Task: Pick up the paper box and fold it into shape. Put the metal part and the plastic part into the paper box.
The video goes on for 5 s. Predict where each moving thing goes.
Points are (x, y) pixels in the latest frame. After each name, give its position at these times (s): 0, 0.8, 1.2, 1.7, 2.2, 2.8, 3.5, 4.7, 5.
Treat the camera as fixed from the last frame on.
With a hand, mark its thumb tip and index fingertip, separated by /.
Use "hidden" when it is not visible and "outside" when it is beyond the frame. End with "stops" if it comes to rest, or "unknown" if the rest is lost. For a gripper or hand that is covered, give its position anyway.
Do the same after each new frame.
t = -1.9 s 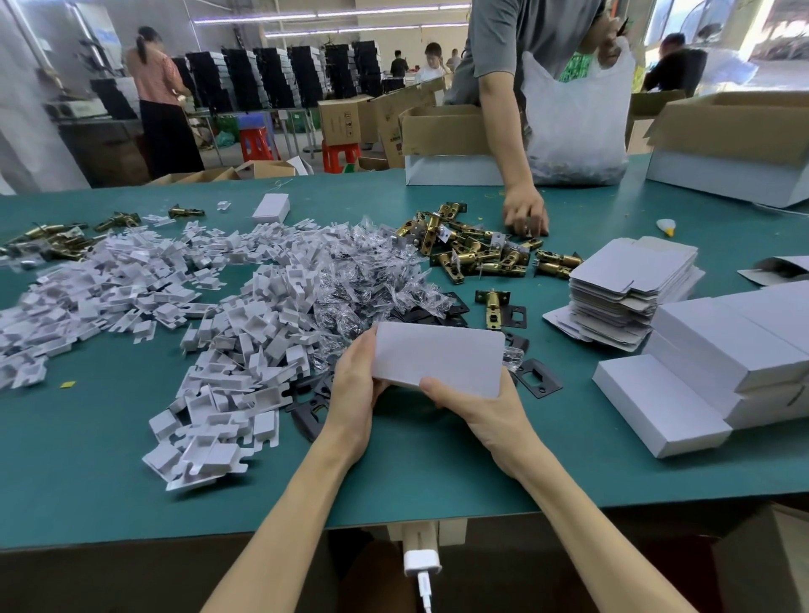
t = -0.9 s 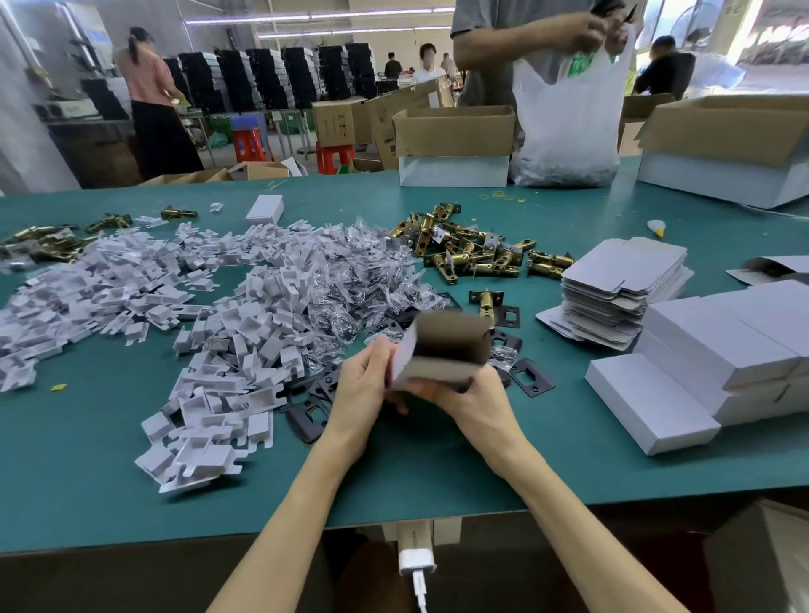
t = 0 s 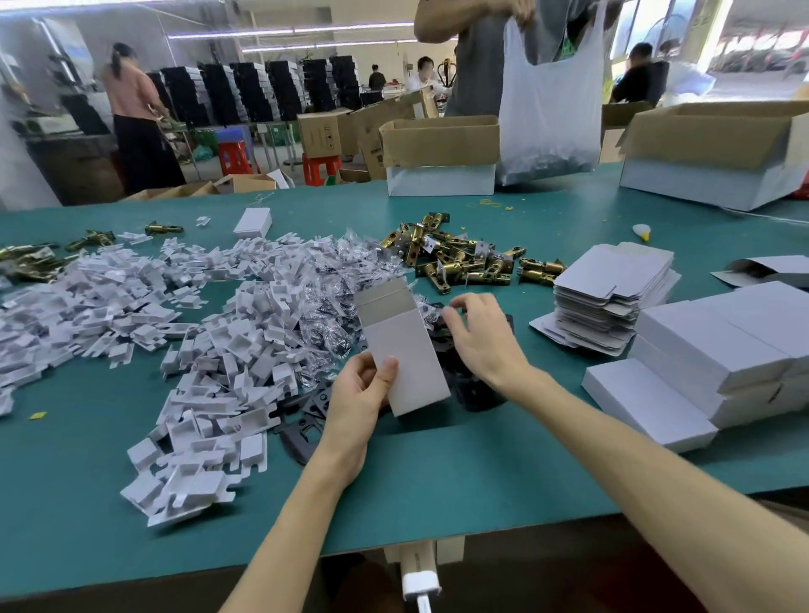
white paper box: (404, 354) (414, 357) (415, 361) (427, 360) (428, 361) (430, 381) (431, 350) (424, 350) (423, 351)
brass door latch: (478, 312) (473, 303) (473, 292) (417, 297) (423, 310) hidden hidden hidden hidden
left hand: (391, 359)/(391, 353) (401, 358)/(400, 354) (401, 357)/(399, 358) (416, 370)/(409, 354) (417, 370)/(410, 354) (429, 379)/(417, 359) (408, 406)/(413, 388) (406, 398)/(402, 386) (417, 393)/(410, 386)
right hand: (446, 308)/(451, 307) (494, 302)/(496, 305) (493, 275)/(493, 278) (420, 260)/(425, 258) (412, 278)/(416, 275) (413, 324)/(410, 337) (340, 350)/(337, 352) (294, 379)/(302, 337) (286, 390)/(306, 352)

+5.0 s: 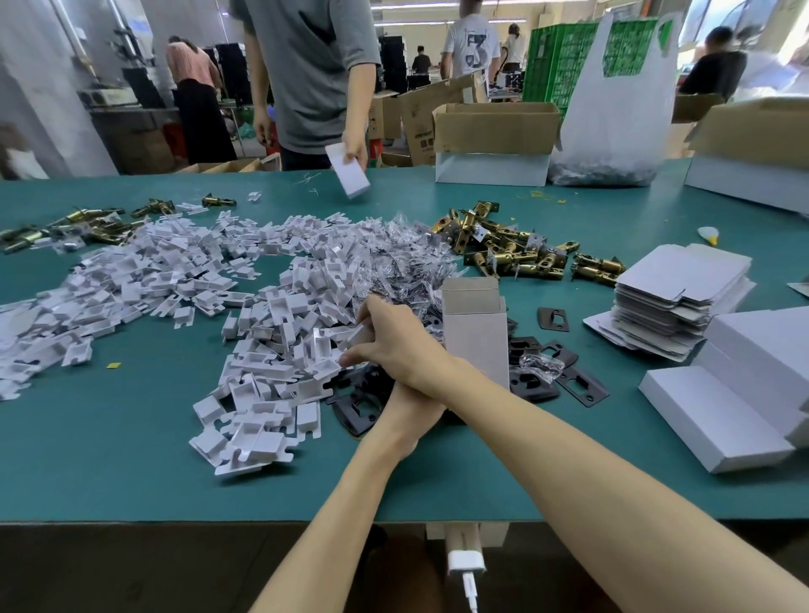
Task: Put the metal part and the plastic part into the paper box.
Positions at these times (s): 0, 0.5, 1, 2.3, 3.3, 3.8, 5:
small clear bag of screws: (360, 336) (429, 259) (476, 289) hidden hidden hidden hidden
black strike plate: hidden hidden hidden hidden hidden (547, 322) (463, 291)
left hand: (468, 379)/(461, 372) (484, 373)/(467, 343) (484, 376)/(470, 346) (474, 370)/(458, 341) stops
right hand: (341, 364)/(362, 329) (428, 267)/(428, 244) (478, 296)/(471, 276) (530, 358)/(540, 349) (536, 327)/(536, 337) (556, 320)/(540, 331) (474, 277)/(445, 273)

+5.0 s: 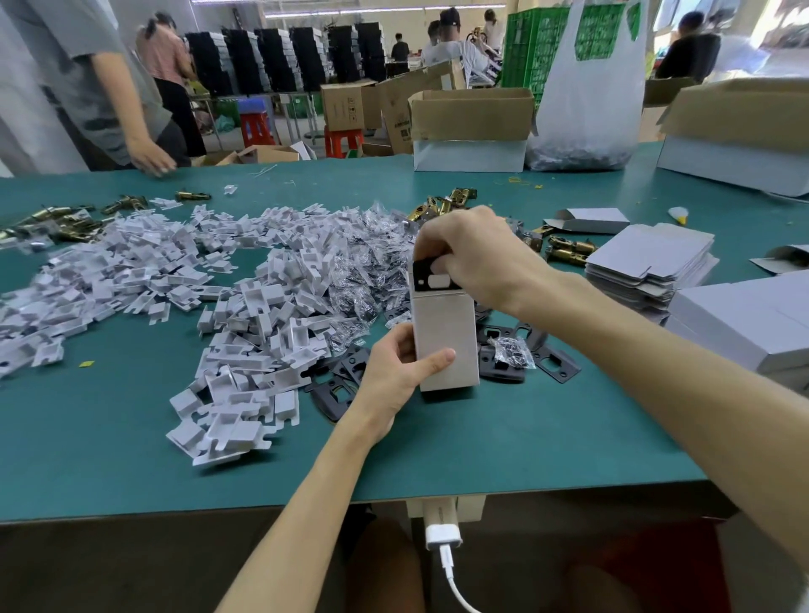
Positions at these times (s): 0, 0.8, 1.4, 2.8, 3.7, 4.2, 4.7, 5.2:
white paper box: (445, 335) (448, 339) (446, 332) (445, 334) (445, 337) (448, 376) (457, 383) (466, 384)
left hand: (452, 353)/(436, 327) (453, 356)/(439, 332) (451, 353)/(438, 327) (452, 353)/(436, 330) (448, 345)/(413, 288) (426, 335)/(432, 335) (436, 337)/(449, 334) (445, 338)/(460, 332)
right hand: (444, 260)/(415, 257) (449, 279)/(429, 292) (498, 353)/(512, 349) (436, 291)/(438, 284) (458, 323)/(469, 286) (460, 334)/(460, 331) (467, 337)/(459, 340) (471, 333)/(458, 337)

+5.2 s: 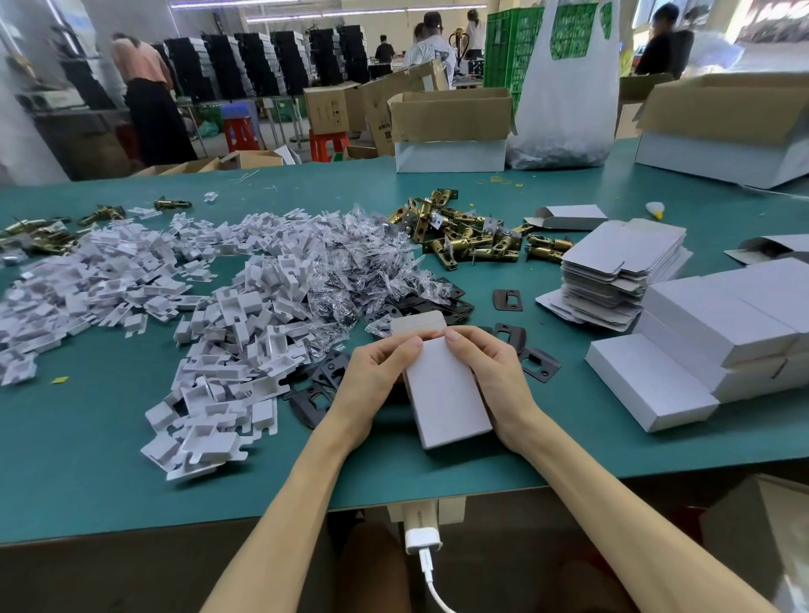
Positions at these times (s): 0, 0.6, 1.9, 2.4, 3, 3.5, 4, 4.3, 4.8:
white paper box: (444, 386) (445, 390) (447, 356) (439, 361) (440, 360) (442, 356) (442, 358) (443, 356) (439, 361)
left hand: (420, 341)/(436, 334) (423, 344)/(428, 311) (401, 328)/(411, 319) (395, 330)/(407, 326) (395, 329)/(409, 328) (409, 335)/(404, 310) (410, 342)/(410, 316) (409, 344)/(412, 317) (418, 343)/(423, 326)
right hand: (447, 335)/(435, 339) (445, 338)/(437, 332) (463, 323)/(462, 330) (452, 334)/(450, 337) (453, 332)/(448, 333) (461, 325)/(450, 330) (458, 325)/(448, 332) (458, 324)/(450, 332) (415, 389)/(442, 314)

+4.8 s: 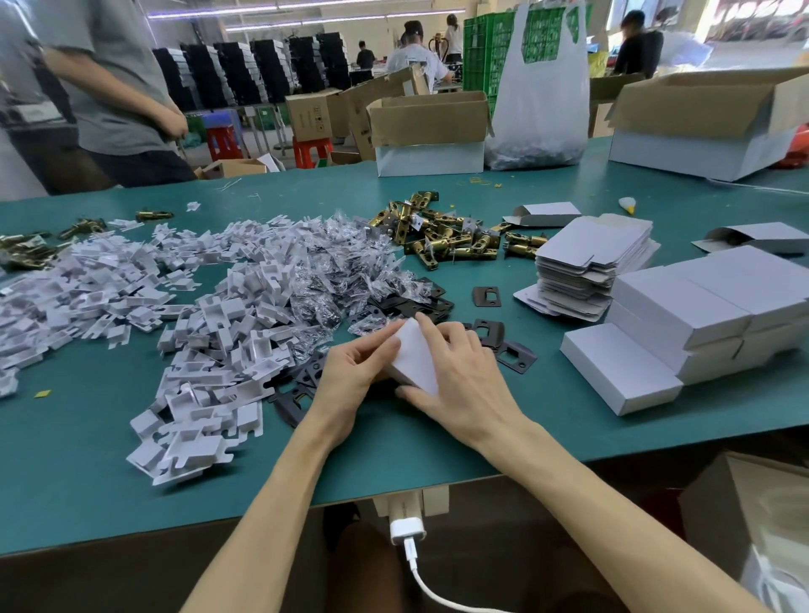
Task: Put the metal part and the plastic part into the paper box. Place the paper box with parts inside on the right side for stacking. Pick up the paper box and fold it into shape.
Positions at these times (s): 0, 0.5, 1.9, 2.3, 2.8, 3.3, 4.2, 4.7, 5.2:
white paper box: (416, 356) (561, 318) (610, 341) stops
white paper box: (594, 240) (594, 240) (616, 235) (418, 294) (396, 317) (379, 322) (374, 320) (390, 344) (391, 350)
left hand: (398, 340)/(403, 324) (392, 338)/(414, 346) (390, 339)/(413, 348) (381, 326)/(396, 325) (404, 350)/(407, 319) (404, 347)/(400, 303) (373, 322)/(378, 314) (381, 334)/(388, 333) (369, 329)/(386, 339)
right hand: (396, 385)/(420, 312) (542, 318)/(572, 291) (546, 212)/(533, 216) (478, 285)/(470, 291) (441, 343)/(433, 324) (426, 346)/(424, 330) (403, 357)/(403, 337) (425, 333)/(409, 333) (418, 341)/(406, 343)

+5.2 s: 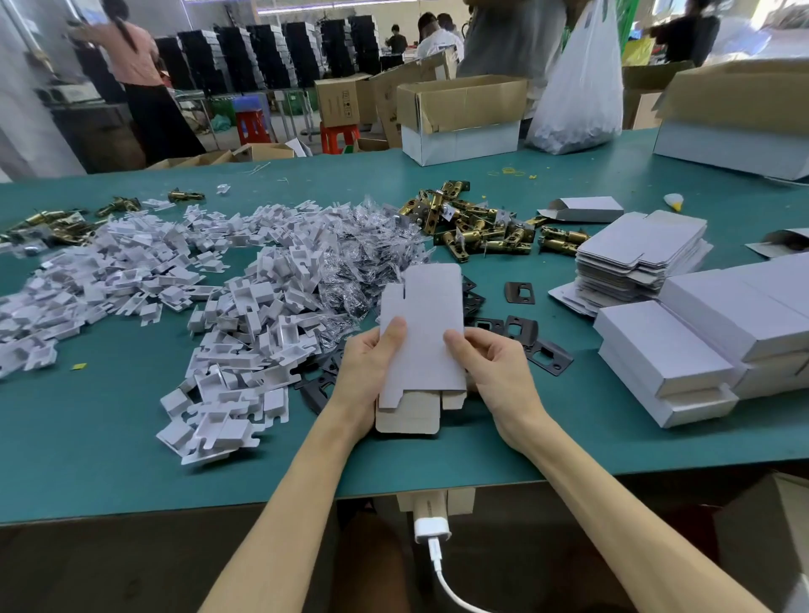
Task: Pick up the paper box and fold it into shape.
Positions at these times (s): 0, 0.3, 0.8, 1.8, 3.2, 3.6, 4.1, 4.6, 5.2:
white paper box: (422, 344) (424, 351) (436, 365) (441, 378) (441, 380) (446, 387) (446, 385) (398, 315) (445, 310)
left hand: (399, 320)/(416, 332) (413, 325)/(393, 294) (416, 326)/(417, 311) (420, 331)/(425, 314) (415, 321)/(429, 312) (427, 331)/(432, 313) (429, 330)/(434, 324) (342, 306)/(352, 284) (398, 320)/(387, 292)
right hand: (450, 335)/(438, 337) (454, 333)/(438, 344) (456, 320)/(454, 292) (455, 333)/(444, 328) (451, 329)/(446, 325) (452, 328)/(452, 328) (451, 324)/(462, 318) (439, 330)/(442, 334) (524, 306)/(477, 311)

